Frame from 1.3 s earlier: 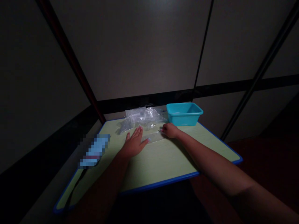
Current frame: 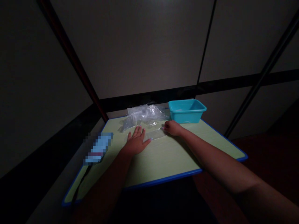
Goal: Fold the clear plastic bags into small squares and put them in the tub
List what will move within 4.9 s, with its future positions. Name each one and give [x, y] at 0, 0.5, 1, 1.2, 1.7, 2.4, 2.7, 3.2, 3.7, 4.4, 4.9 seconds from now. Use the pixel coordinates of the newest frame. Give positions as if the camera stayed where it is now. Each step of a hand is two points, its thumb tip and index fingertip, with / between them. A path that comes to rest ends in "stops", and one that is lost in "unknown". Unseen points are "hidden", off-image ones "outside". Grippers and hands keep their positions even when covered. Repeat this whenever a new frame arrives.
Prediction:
left hand: [150, 139]/[145, 129] [153, 141]/[149, 131] [156, 143]/[152, 130] [157, 142]/[149, 130] [155, 143]/[150, 131] [132, 133]/[132, 132] [134, 136]/[132, 136] [134, 137]/[132, 137] [133, 140]/[133, 138] [132, 140]/[131, 139] [132, 141]/[132, 140]
right hand: [163, 129]/[166, 129] [163, 127]/[165, 129] [162, 126]/[165, 126] [160, 125]/[163, 126] [166, 127]/[165, 126] [153, 142]/[149, 132] [153, 147]/[147, 135] [154, 146]/[148, 137] [154, 146]/[149, 137] [154, 145]/[149, 137] [153, 143]/[149, 136]

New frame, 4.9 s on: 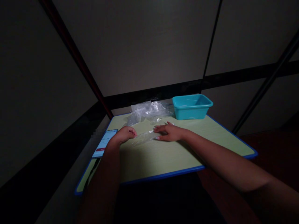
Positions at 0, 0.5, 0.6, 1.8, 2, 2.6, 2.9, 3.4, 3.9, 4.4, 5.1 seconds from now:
right hand: [157, 140]/[153, 132] [150, 139]/[147, 136] [150, 139]/[146, 136] [152, 135]/[146, 131] [152, 135]/[147, 129] [151, 138]/[145, 130] [144, 138]/[138, 131] [146, 146]/[140, 135] stops

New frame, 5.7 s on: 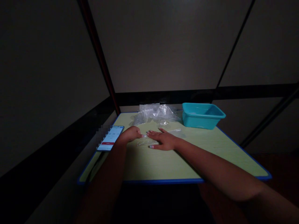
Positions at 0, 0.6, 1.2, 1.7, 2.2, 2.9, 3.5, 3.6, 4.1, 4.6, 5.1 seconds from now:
left hand: [143, 137]/[140, 137] [143, 131]/[139, 131] [165, 134]/[162, 123] [164, 132]/[161, 125] [163, 133]/[160, 126] [164, 133]/[162, 125] [164, 133]/[162, 126] [163, 133]/[160, 126] [146, 126]/[143, 123] [151, 140]/[145, 133] [151, 133]/[146, 125]
right hand: [151, 149]/[146, 135] [152, 142]/[148, 133] [155, 145]/[148, 134] [155, 146]/[147, 135] [155, 145]/[147, 135] [154, 145]/[147, 134] [154, 146]/[147, 136] [154, 146]/[147, 136] [151, 146]/[147, 132] stops

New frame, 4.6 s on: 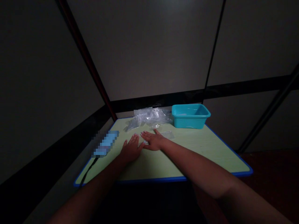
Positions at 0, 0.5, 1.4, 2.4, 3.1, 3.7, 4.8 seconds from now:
left hand: [143, 143]/[139, 136] [142, 136]/[139, 129] [145, 140]/[144, 131] [147, 142]/[142, 131] [146, 142]/[143, 134] stops
right hand: [142, 147]/[140, 135] [141, 147]/[141, 135] [149, 136]/[147, 126] [156, 132]/[151, 128] [167, 138]/[169, 133] [167, 136]/[170, 134] [167, 132]/[169, 134]

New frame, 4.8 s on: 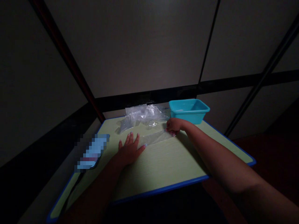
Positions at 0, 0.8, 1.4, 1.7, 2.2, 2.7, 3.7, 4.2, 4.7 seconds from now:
clear plastic bag: [149, 139] [149, 139] [149, 139] [149, 139] [150, 139] [152, 138] [152, 136] [148, 137] [142, 136]
left hand: [144, 146]/[139, 135] [142, 142]/[138, 133] [146, 147]/[137, 137] [146, 147]/[137, 137] [148, 146]/[140, 134] [149, 144]/[137, 135] [149, 144]/[139, 135] [151, 145]/[139, 135] [152, 145]/[138, 135]
right hand: [166, 130]/[168, 132] [163, 129]/[169, 134] [165, 128]/[168, 132] [163, 127]/[168, 129] [164, 127]/[167, 129] [164, 126]/[167, 128] [159, 122]/[160, 122] [146, 121]/[147, 119] [131, 127]/[136, 126]

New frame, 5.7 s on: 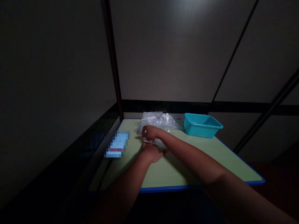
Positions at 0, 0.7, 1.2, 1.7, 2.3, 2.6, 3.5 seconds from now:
clear plastic bag: [157, 142] [154, 140] [152, 141] [149, 139] [149, 142] [148, 142] [147, 144]
right hand: [142, 137]/[143, 136] [160, 151]/[158, 135] [157, 147]/[153, 137] [158, 148]/[151, 137] [158, 149]/[150, 138] [157, 148]/[150, 138] [157, 151]/[147, 144]

